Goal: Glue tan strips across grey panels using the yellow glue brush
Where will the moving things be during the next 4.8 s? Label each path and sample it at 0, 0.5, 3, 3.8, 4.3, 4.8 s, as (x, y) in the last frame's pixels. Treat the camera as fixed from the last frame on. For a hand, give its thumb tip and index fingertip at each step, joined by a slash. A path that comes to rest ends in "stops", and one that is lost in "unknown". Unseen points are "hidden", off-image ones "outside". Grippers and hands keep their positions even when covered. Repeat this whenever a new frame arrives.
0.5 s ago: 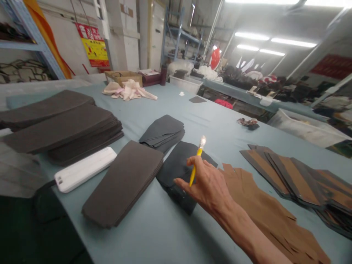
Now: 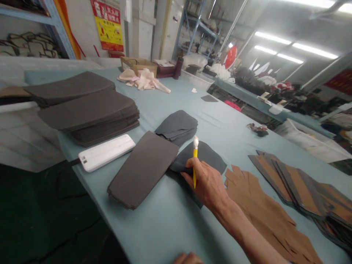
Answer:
yellow glue brush: (195, 161) (231, 191) (218, 230) (217, 181) (194, 206) (187, 205)
dark green-grey fabric panel: (205, 155) (204, 166) (175, 252) stops
right hand: (185, 172)/(186, 168) (216, 197)/(214, 196) (233, 223)/(215, 221) (219, 167)/(209, 174) (192, 187)/(185, 199) (180, 187)/(180, 200)

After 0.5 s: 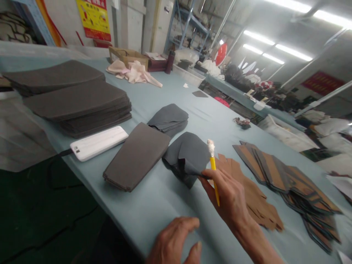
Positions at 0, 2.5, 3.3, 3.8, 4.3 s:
yellow glue brush: (214, 171) (201, 196) (201, 161) (182, 181) (177, 182)
dark green-grey fabric panel: (193, 153) (167, 225) stops
left hand: (189, 243)/(199, 225) (157, 222)/(163, 210) (131, 176)/(138, 170) (128, 167)/(138, 163) (128, 167)/(137, 165)
right hand: (202, 177)/(200, 176) (211, 188)/(199, 192) (202, 148)/(196, 157) (180, 165)/(175, 178) (171, 166)/(170, 179)

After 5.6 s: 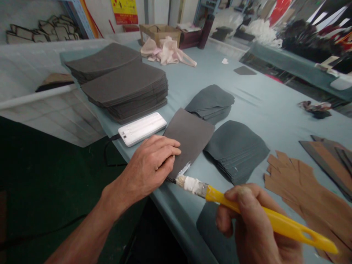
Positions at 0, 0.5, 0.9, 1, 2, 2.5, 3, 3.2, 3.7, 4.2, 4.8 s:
yellow glue brush: hidden hidden (245, 185) (248, 180) (246, 174) (256, 169) (259, 152) (258, 140) (254, 140) (255, 133) (263, 122)

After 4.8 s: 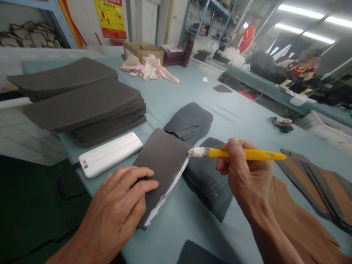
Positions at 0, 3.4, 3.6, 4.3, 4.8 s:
yellow glue brush: (235, 154) (140, 195) (146, 186) (164, 146) (173, 131)
right hand: (227, 134)/(220, 151) (115, 178)/(139, 206) (124, 166)/(144, 202) (152, 133)/(156, 148) (164, 120)/(165, 133)

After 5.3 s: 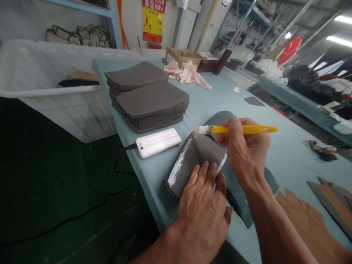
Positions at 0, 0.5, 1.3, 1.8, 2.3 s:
yellow glue brush: (235, 130) (218, 153) (220, 134) (223, 126) (234, 118)
right hand: (230, 117)/(221, 128) (209, 134)/(208, 155) (215, 121)/(209, 137) (219, 114)/(213, 126) (230, 105)/(222, 119)

